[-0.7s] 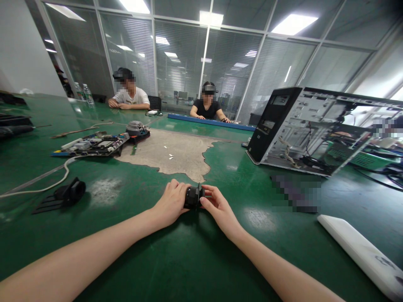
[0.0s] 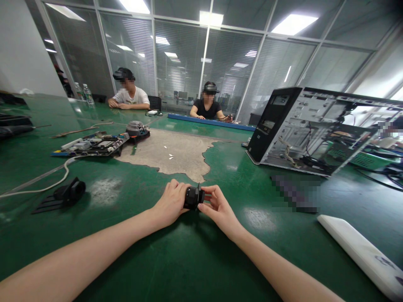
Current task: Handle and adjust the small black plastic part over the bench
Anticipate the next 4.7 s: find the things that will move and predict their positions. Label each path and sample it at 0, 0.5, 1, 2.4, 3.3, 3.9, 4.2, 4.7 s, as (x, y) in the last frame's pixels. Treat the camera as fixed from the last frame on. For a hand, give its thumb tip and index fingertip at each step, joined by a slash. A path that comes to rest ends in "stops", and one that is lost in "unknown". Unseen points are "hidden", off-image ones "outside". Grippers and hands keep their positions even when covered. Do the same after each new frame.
left hand: (188, 207)/(192, 189) (198, 214)/(192, 185) (197, 211)/(193, 185) (198, 215)/(200, 184) (198, 216)/(202, 188) stops

